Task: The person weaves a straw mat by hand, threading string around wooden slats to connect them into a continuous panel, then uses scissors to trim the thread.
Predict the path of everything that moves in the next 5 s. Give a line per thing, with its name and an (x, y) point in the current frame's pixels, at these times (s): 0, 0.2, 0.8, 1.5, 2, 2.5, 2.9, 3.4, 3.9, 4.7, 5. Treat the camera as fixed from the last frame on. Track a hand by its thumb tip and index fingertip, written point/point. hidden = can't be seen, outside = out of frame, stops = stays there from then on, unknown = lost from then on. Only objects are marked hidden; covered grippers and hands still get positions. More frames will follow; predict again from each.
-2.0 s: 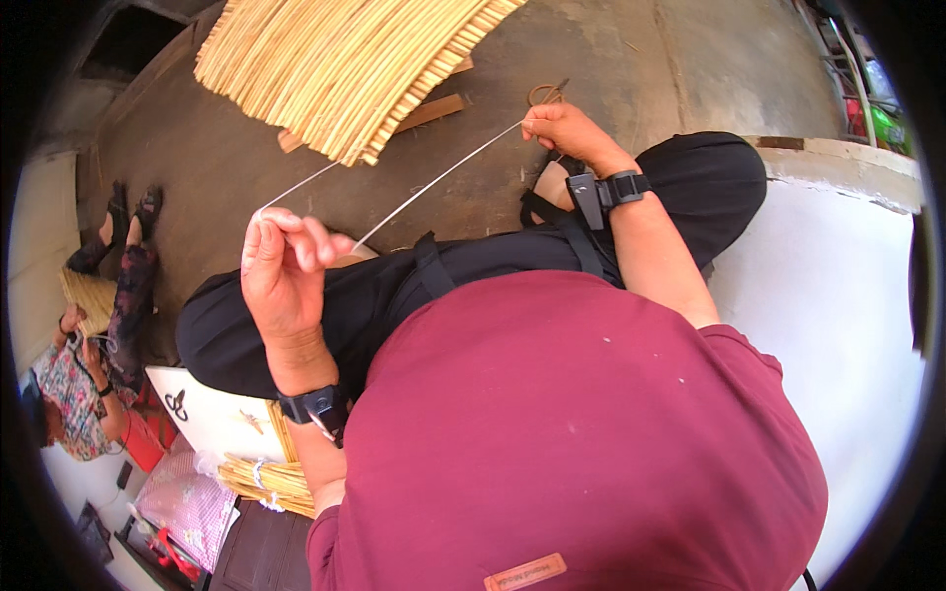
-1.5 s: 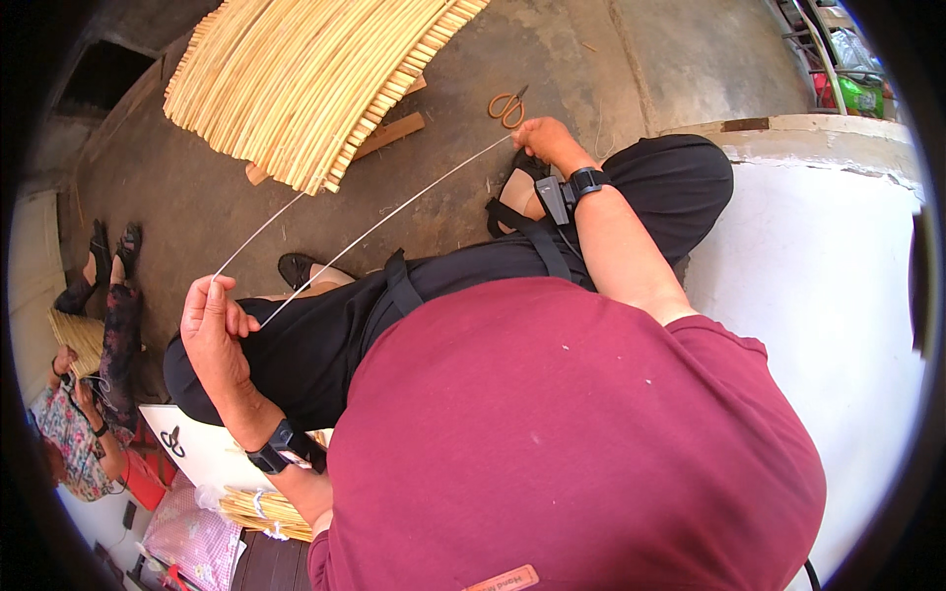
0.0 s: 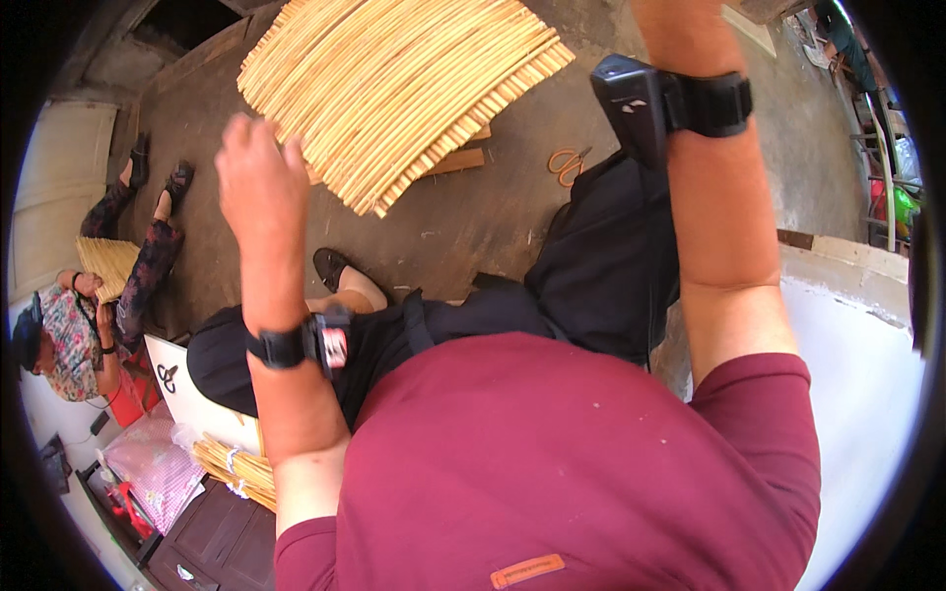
woven straw mat: (387, 81) (387, 81) (396, 63) (419, 86) (419, 86) (419, 86) (415, 89) (426, 64) (452, 132) (422, 140) (400, 137)
white string with needle: hidden (469, 162) (467, 46) (472, 89) (446, 87) (453, 94) (438, 113) (453, 120) (518, 174) (501, 52) (460, 69)
left hand: (291, 142)/(271, 126) (471, 204)/(467, 207) (411, 154)/(436, 160) (413, 238)/(414, 235) (226, 213)/(228, 213) (266, 143)/(265, 159) (339, 186)/(358, 186) (312, 90)/(290, 84) outside (365, 78)/(371, 36) (396, 78)/(395, 39)

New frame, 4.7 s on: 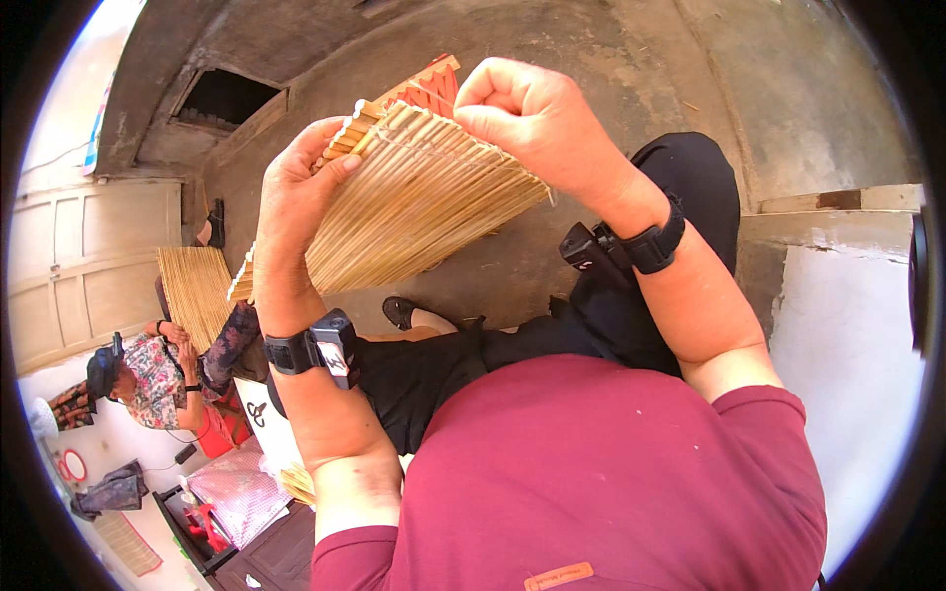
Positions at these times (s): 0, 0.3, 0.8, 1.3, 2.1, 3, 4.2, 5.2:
woven straw mat: (402, 199) (388, 199) (403, 197) (427, 195) (411, 204) (387, 129) (374, 51) (390, 157)
white string with needle: (436, 111) (430, 132) (529, 101) (513, 147) (523, 166) hidden (502, 163) (503, 176)
left hand: (358, 156)/(354, 119) (381, 150)/(371, 118) (465, 101)/(449, 79) (396, 119)/(399, 73) (355, 167)/(358, 141) (386, 136)/(387, 95) (209, 161)/(227, 142) (370, 243)/(378, 230)
right hand: (463, 111)/(463, 115) (438, 129)/(444, 127) (523, 85)/(514, 75) (551, 84)/(538, 81) (529, 109)/(521, 104) (532, 181)/(529, 183) (557, 164)/(552, 173) (452, 206)/(452, 207)

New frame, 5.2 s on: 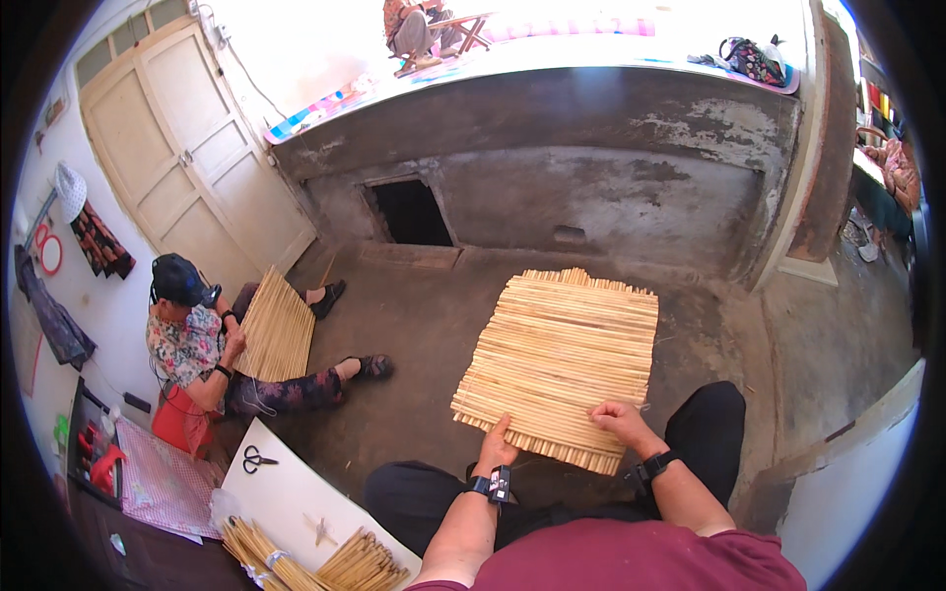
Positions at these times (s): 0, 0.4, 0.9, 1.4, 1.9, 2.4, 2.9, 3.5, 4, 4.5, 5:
white string with needle: (613, 411) (630, 365) (550, 355) (551, 377) (569, 381) stops
left hand: (505, 412)/(510, 406) (518, 417)/(525, 414) (494, 415)/(491, 410) (493, 412)/(489, 411) (498, 412)/(494, 406) (491, 410)/(490, 406) (475, 420)/(482, 418) (478, 423)/(479, 424) (477, 334)/(468, 314) (517, 445)/(535, 411) (528, 377)/(528, 360)
right hand: (596, 415)/(594, 416) (654, 337)/(650, 336) (614, 293)/(599, 276) (572, 303)/(566, 298) (649, 390)/(667, 383) (631, 426)/(620, 429) (629, 429)/(623, 428) (676, 382)/(682, 374) (725, 393)/(731, 383) (750, 416)/(744, 405) (752, 408)/(752, 413)

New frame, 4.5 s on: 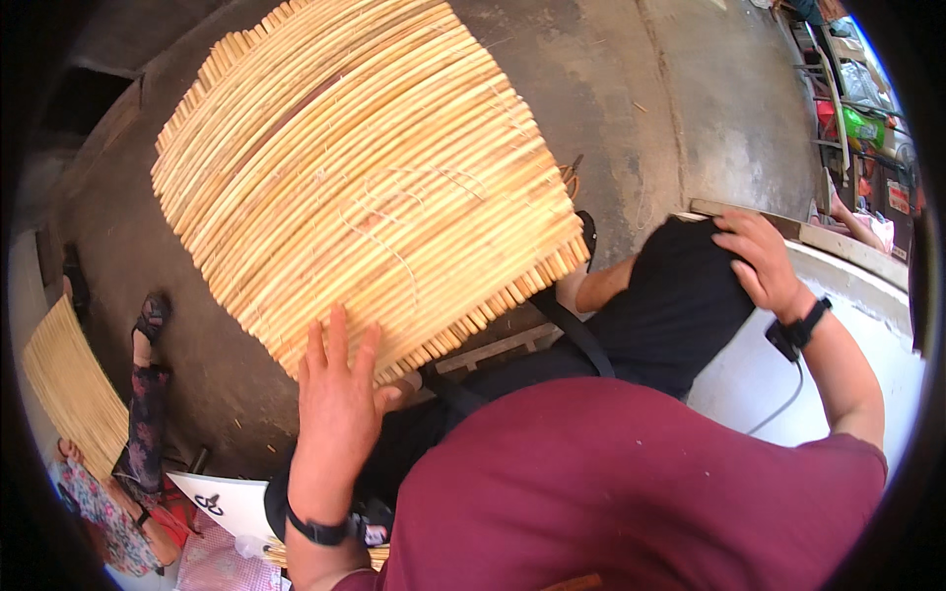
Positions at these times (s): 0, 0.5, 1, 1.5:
left hand: (386, 390)/(372, 323) (322, 295)/(299, 242) (331, 341)/(308, 269) (344, 349)/(329, 308)
right hand: (736, 266)/(724, 241) (744, 263)/(731, 249) (750, 220)/(732, 201) (719, 179)/(703, 171)

